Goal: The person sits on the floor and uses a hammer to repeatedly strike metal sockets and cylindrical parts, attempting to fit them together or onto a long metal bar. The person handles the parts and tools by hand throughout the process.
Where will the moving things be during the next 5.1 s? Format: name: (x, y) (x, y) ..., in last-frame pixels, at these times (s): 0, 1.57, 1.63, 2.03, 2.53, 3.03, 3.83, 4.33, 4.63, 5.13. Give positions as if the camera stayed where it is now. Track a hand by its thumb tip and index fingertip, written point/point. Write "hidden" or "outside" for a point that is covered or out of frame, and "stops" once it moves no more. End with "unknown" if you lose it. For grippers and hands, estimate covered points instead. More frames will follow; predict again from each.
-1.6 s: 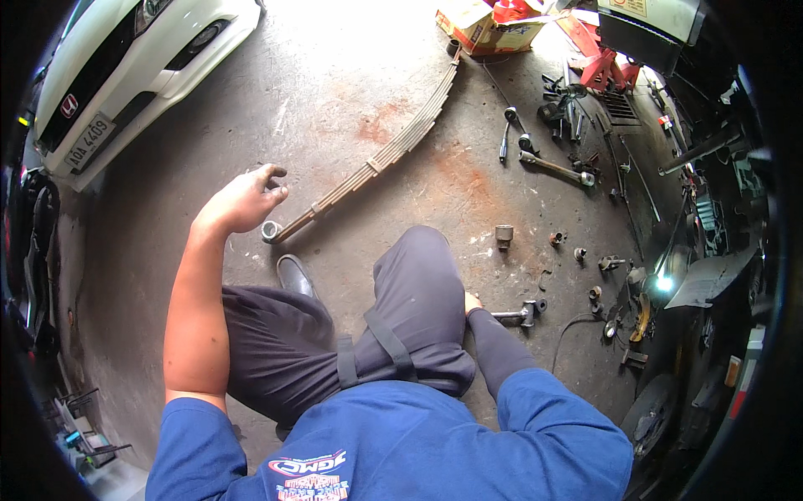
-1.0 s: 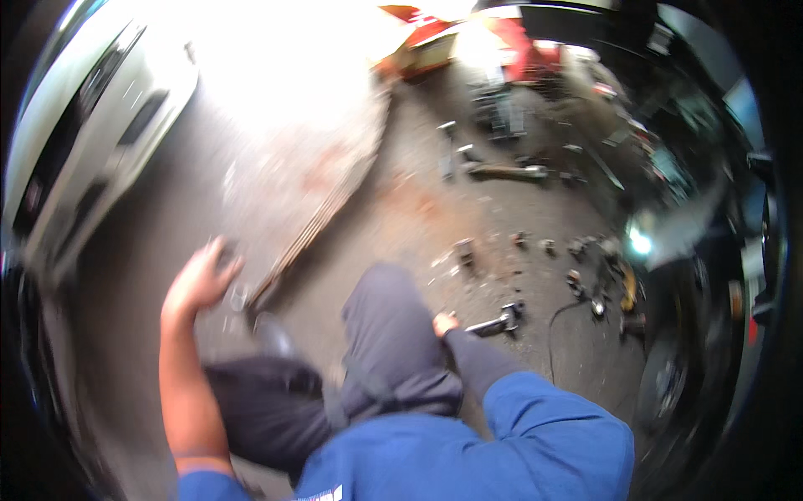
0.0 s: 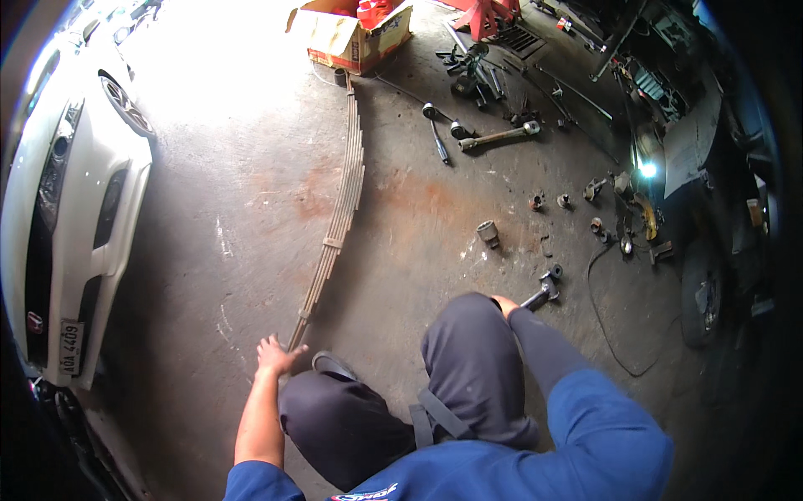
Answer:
left hand: (304, 349)/(270, 335) (295, 352)/(283, 342) (295, 352)/(284, 342) (300, 351)/(290, 346) (299, 352)/(289, 346) (298, 355)/(290, 345) (305, 352)/(295, 341) (305, 352)/(296, 340) (306, 354)/(294, 338) (297, 361)/(289, 348)
right hand: (478, 311)/(479, 307) (450, 289)/(473, 254) (448, 293)/(472, 254) (450, 296)/(478, 251) (452, 297)/(480, 251) (453, 298)/(480, 250) (457, 292)/(484, 247) (458, 290)/(483, 246) (453, 292)/(480, 252) (450, 297)/(480, 252)

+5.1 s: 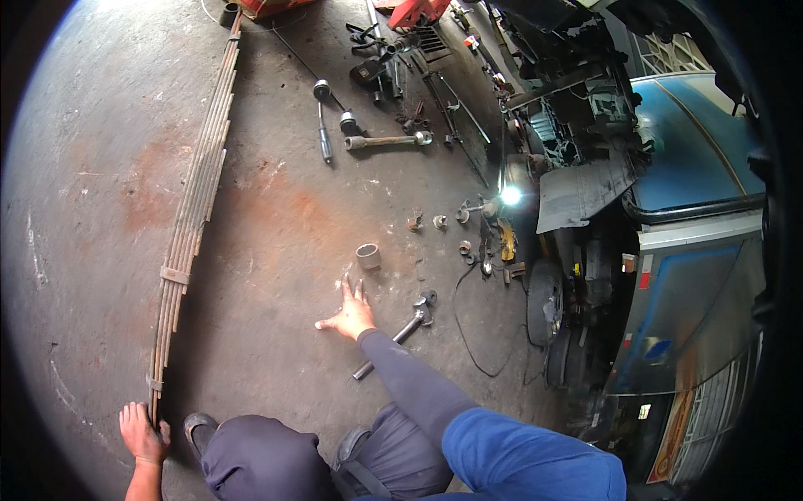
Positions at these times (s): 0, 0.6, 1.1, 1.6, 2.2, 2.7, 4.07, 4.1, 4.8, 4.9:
long curved steel leaf spring: (196, 203) (196, 203) (196, 203) (196, 203) (196, 203) (190, 222) (213, 203) (210, 204) (213, 214) (219, 220)
left hand: (159, 427)/(144, 412) (161, 426)/(146, 414) (163, 427)/(148, 414) (164, 426)/(150, 413) (168, 422)/(150, 405) (165, 420)/(149, 397) (173, 422)/(168, 409) (174, 424)/(168, 411) (147, 420)/(141, 406) (141, 415)/(136, 401)
right hand: (319, 329)/(349, 274) (320, 329)/(350, 274) (322, 328)/(352, 272) (323, 327)/(352, 273) (273, 262)/(306, 248) (178, 204)/(236, 187) (274, 96)/(314, 111) (260, 92)/(301, 109) (248, 99)/(271, 99) (257, 103)/(279, 105)

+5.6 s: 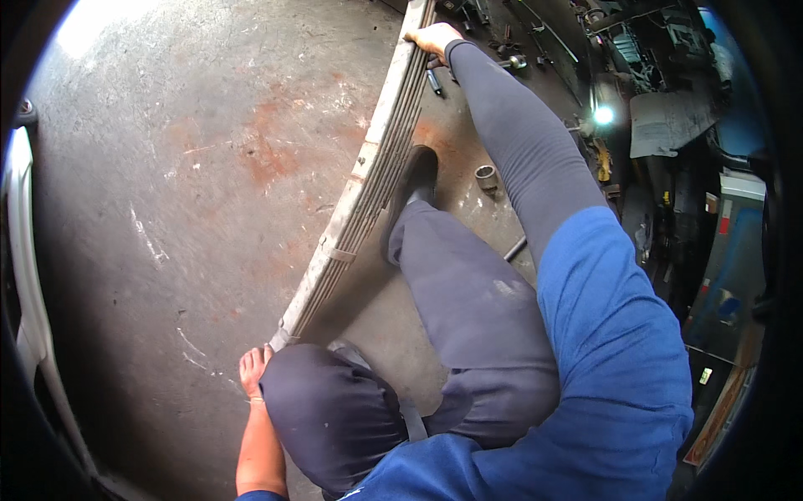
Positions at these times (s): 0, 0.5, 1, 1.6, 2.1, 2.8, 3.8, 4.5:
long curved steel leaf spring: (370, 182) (410, 248) (437, 244) (401, 247) (354, 230) (382, 230) (406, 230) (406, 230)
large dark impact socket: (453, 56) (453, 56) (453, 56) (453, 56) (453, 56) (453, 56) (440, 51) (528, 164)
large silver socket: (486, 178) (486, 178) (486, 178) (486, 178) (486, 178) (486, 178) (486, 178) (531, 211)
black rubber bushing: (542, 217) (542, 217) (542, 217) (542, 217) (542, 217) (547, 207) (543, 186) (544, 185)
left hand: (267, 357)/(261, 345) (227, 370)/(225, 357) (256, 354)/(251, 332) (234, 308)/(232, 298) (221, 210)/(223, 185) (415, 244)/(412, 208) (419, 56)/(426, 43) (529, 176)/(520, 170)
right hand: (403, 37)/(416, 44) (446, 168)/(461, 173) (503, 184)/(508, 161) (468, 207)/(465, 186) (483, 213)/(492, 200) (540, 207)/(549, 203) (531, 198)/(544, 194) (506, 223)/(531, 211)

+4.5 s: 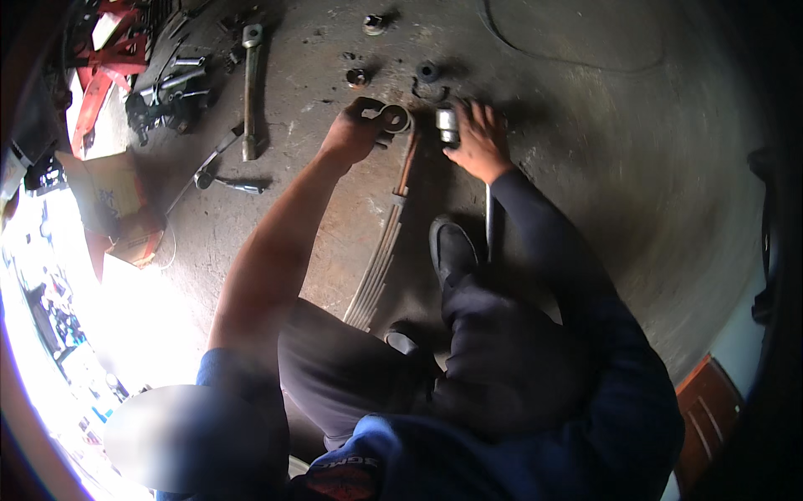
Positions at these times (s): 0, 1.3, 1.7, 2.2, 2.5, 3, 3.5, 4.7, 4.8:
long curved steel leaf spring: (361, 308) (366, 313) (360, 316) (356, 320) (358, 325) (367, 308) stops
large dark impact socket: (368, 114) (335, 103) (321, 143) (335, 163) (377, 113) (395, 107) (388, 95) (383, 102) (384, 102)
large silver socket: (448, 124) (396, 124) (399, 121) hidden hidden hidden (393, 125) hidden hidden
left hand: (389, 115)/(382, 110) (360, 100)/(342, 94) (344, 139)/(334, 134) (360, 160)/(344, 152) (408, 128)/(380, 108) (421, 124)/(397, 99) (408, 119)/(401, 95) stops
right hand: (453, 149)/(459, 105) (395, 146)/(392, 103) (405, 121)/(402, 96) (401, 124)/(398, 103) (404, 129)/(406, 106) (415, 144)/(419, 116) (412, 124)/(413, 113) (470, 165)/(495, 152) (476, 188)/(498, 176)

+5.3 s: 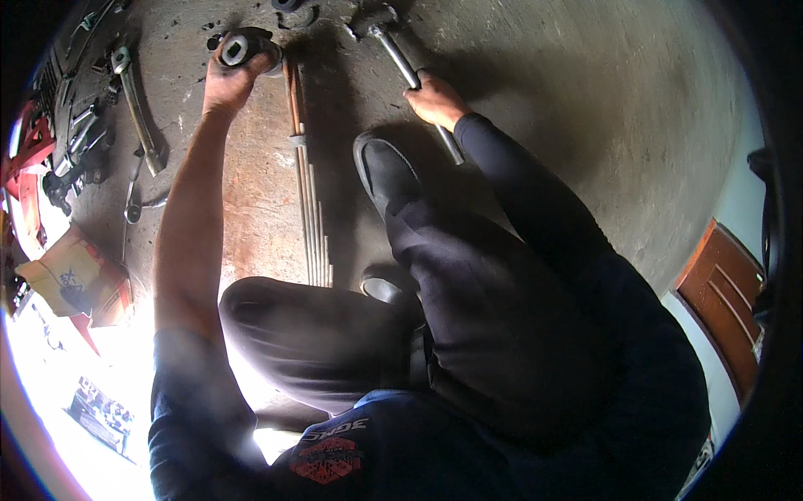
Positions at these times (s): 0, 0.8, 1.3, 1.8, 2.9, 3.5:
metal-handled hammer: (412, 78) (411, 80) (128, 163) (66, 237) (24, 149) hidden
large dark impact socket: (240, 50) (250, 54) (266, 49) (276, 46) stops
left hand: (269, 56)/(262, 39) (286, 59)/(268, 40) (296, 58)/(266, 39) stops
right hand: (403, 94)/(418, 82) (406, 93)/(414, 95) (349, 64)/(375, 83) (295, 40)/(325, 67) outside/(302, 21) unknown

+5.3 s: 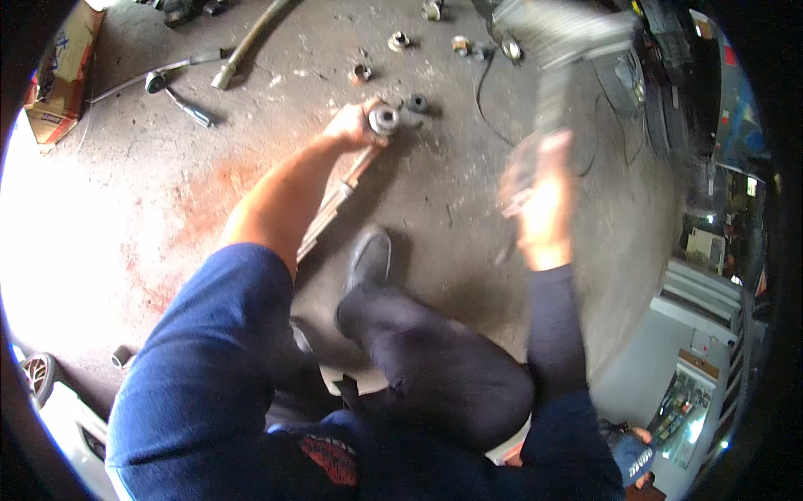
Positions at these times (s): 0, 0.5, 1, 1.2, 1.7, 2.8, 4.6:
metal-handled hammer: (548, 123) (432, 168) (698, 116) (431, 171) (430, 219) (419, 219) (597, 124)
large dark impact socket: (383, 119) (387, 121) (383, 118) (382, 118) (379, 63) (367, 110) (385, 124)
left hand: (382, 142)/(385, 108) (385, 145)/(387, 111) (385, 145)/(382, 112) (382, 141)/(381, 110) (399, 87)/(379, 62) (373, 134)/(373, 102) (382, 141)/(385, 114)
right hand: (558, 146)/(528, 171) (426, 158)/(424, 191) unknown

